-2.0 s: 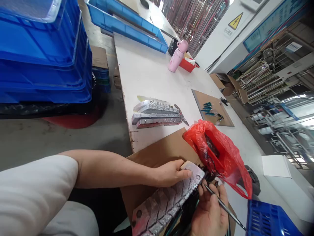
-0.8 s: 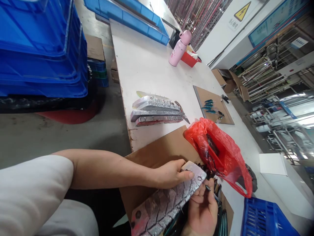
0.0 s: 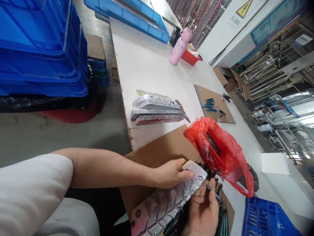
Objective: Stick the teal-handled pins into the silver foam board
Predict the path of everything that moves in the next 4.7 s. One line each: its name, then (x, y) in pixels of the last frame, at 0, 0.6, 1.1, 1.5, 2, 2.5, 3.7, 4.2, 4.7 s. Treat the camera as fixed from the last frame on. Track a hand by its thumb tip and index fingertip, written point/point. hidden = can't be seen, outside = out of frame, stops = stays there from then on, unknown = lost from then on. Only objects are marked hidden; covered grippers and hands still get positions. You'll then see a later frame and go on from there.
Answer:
teal-handled pin: (214, 195) (219, 199) (216, 196) (216, 196) (216, 195) (218, 197) (224, 193) (221, 196) (220, 194)
right hand: (212, 190)/(213, 181) (214, 194)/(218, 185) (213, 192)/(214, 185) (212, 190)/(213, 183) (213, 191)/(215, 183) (212, 191)/(215, 185) (233, 214)/(234, 202) outside (220, 220)/(219, 215)

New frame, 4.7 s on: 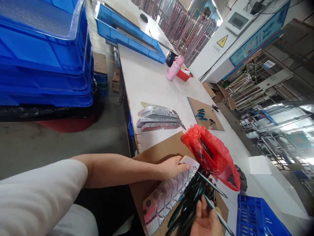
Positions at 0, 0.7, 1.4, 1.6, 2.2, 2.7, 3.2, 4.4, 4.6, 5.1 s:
teal-handled pin: (212, 184) (213, 185) (213, 185) (213, 184) (212, 184) (212, 184) (212, 177) (212, 181) stops
teal-handled pin: (219, 216) (202, 190) (200, 187) (200, 188) (207, 195) (210, 196) (208, 188) (209, 191) stops
right hand: (214, 210)/(214, 207) (200, 190)/(202, 184) (203, 191)/(204, 184) (203, 191)/(204, 186) (205, 190)/(207, 186) (203, 187)/(206, 186) (204, 184)/(205, 180) unknown

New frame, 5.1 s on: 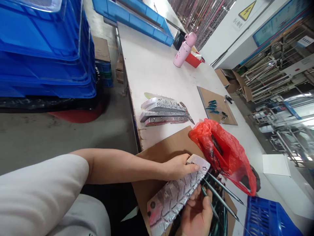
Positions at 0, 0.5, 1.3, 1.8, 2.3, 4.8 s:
teal-handled pin: (225, 188) (225, 188) (225, 189) (224, 189) (224, 188) (231, 183)
teal-handled pin: (221, 200) (221, 199) (220, 200) (220, 199) (220, 198) (227, 195)
teal-handled pin: (210, 204) (209, 202) (205, 194) (212, 205) (217, 206) (222, 202)
left hand: (199, 168)/(196, 167) (199, 168)/(195, 167) (199, 169)/(196, 167) (199, 169)/(196, 167) (199, 169)/(195, 167) (197, 160)/(198, 164)

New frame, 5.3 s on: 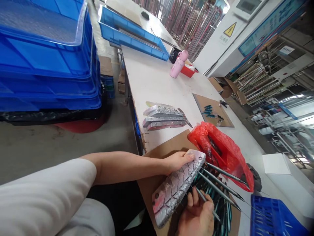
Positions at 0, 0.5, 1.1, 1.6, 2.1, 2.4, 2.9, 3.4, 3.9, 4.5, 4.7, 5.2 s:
teal-handled pin: (209, 205) (206, 203) (203, 202) (206, 206) (205, 206) (205, 205) (207, 205) (205, 206) (205, 206) (208, 209) (211, 212) (212, 209)
left hand: (195, 155)/(196, 162) (197, 159)/(198, 163) stops

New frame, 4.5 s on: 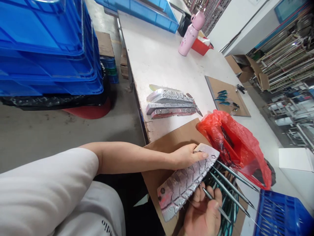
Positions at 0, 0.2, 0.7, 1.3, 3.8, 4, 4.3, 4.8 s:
teal-handled pin: hidden hidden hidden hidden hidden outside (214, 216) (210, 209)

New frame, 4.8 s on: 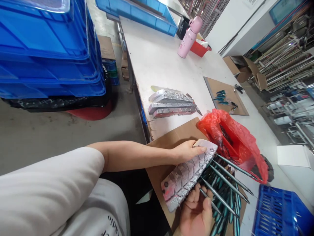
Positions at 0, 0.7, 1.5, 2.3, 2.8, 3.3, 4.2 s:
teal-handled pin: (229, 184) (229, 183) (229, 183) (228, 177) (226, 178) (229, 182) (229, 182)
teal-handled pin: (210, 201) (210, 201) (216, 207) (213, 202) (213, 203) (215, 207) (214, 207)
teal-handled pin: hidden hidden hidden hidden hidden (213, 229) (206, 210)
right hand: (207, 197)/(209, 193) (207, 198)/(208, 193) (204, 195)/(206, 190) (223, 228)/(225, 218) unknown

